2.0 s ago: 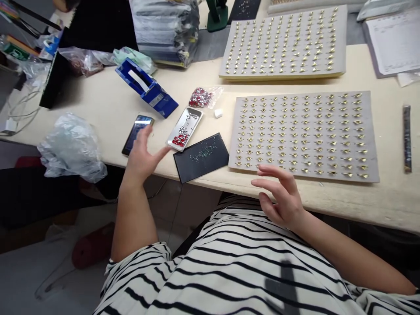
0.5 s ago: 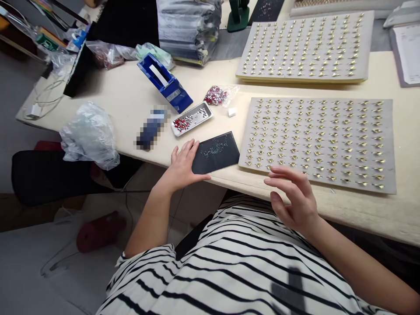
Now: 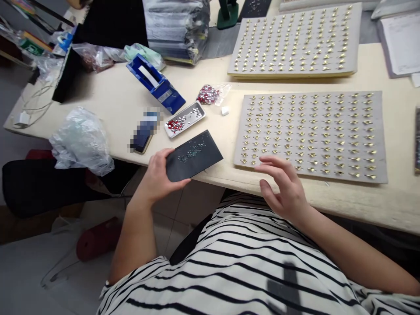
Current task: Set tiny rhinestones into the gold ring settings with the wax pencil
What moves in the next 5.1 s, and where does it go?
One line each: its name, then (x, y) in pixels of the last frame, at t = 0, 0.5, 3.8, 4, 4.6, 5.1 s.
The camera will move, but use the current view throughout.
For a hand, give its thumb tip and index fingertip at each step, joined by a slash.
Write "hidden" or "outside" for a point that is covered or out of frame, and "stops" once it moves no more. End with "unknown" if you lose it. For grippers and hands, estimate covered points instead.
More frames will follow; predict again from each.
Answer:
black rectangular tray of tiny green rhinestones: (194, 156) (264, 155) (325, 148) (324, 151) (326, 165) (324, 164)
dark patterned wax pencil with white tip: (417, 142) (417, 142) (417, 142) (417, 142) (412, 139) outside
left hand: (188, 179)/(176, 148) (237, 181)/(243, 138) (292, 194)/(295, 190) (346, 198)/(355, 183) (347, 185)/(361, 205) (346, 184)/(359, 202)
right hand: (260, 185)/(255, 170) (311, 166)/(288, 177) (386, 150)/(374, 146) (392, 156)/(378, 152) (402, 146)/(419, 132) outside

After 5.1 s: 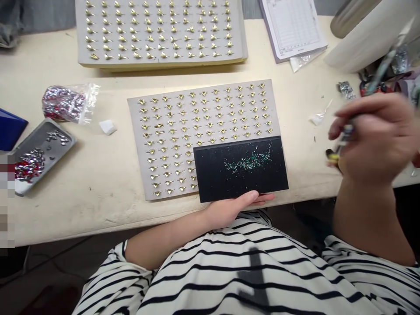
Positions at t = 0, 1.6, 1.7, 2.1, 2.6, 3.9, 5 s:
dark patterned wax pencil with white tip: (367, 92) (176, 144) (180, 126) (192, 147) (288, 76) (334, 102) (320, 121)
right hand: (356, 117)/(333, 112) (163, 199)/(150, 153) (171, 168)/(162, 138) (203, 199)/(186, 165) (323, 66)/(272, 85) (320, 109)/(317, 91) (299, 128)/(289, 126)

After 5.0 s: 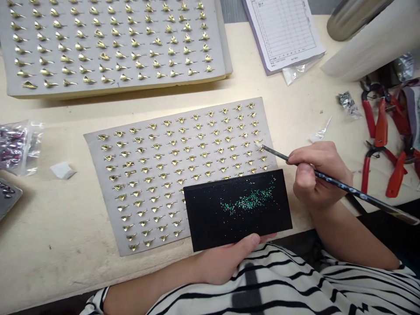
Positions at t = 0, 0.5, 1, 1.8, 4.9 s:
dark patterned wax pencil with white tip: (331, 180) (337, 174) (333, 169) (328, 165) hidden
right hand: (300, 165)/(288, 164) (333, 170)/(316, 166) (323, 164)/(313, 157) (307, 159)/(301, 152) unknown

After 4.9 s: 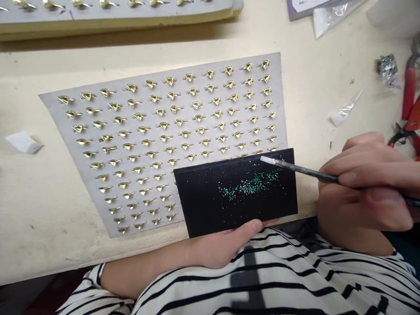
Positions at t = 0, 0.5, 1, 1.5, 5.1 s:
dark patterned wax pencil with white tip: hidden (356, 151) (347, 145) (342, 144) hidden
left hand: (262, 219)/(279, 214) (264, 220)/(284, 215) (264, 220)/(287, 219) (263, 220)/(282, 214) (263, 220)/(284, 221)

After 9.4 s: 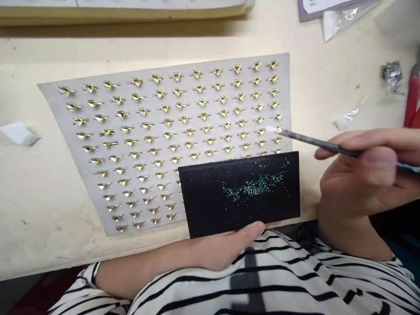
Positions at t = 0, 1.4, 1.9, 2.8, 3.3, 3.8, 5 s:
dark patterned wax pencil with white tip: hidden hidden hidden (353, 148) (359, 143) (358, 143) (357, 137)
left hand: (265, 220)/(281, 219) (265, 221)/(281, 222) (265, 222)/(282, 217) (267, 224)/(286, 221) (267, 225)/(283, 221) (267, 225)/(286, 221) (267, 223)/(290, 225)

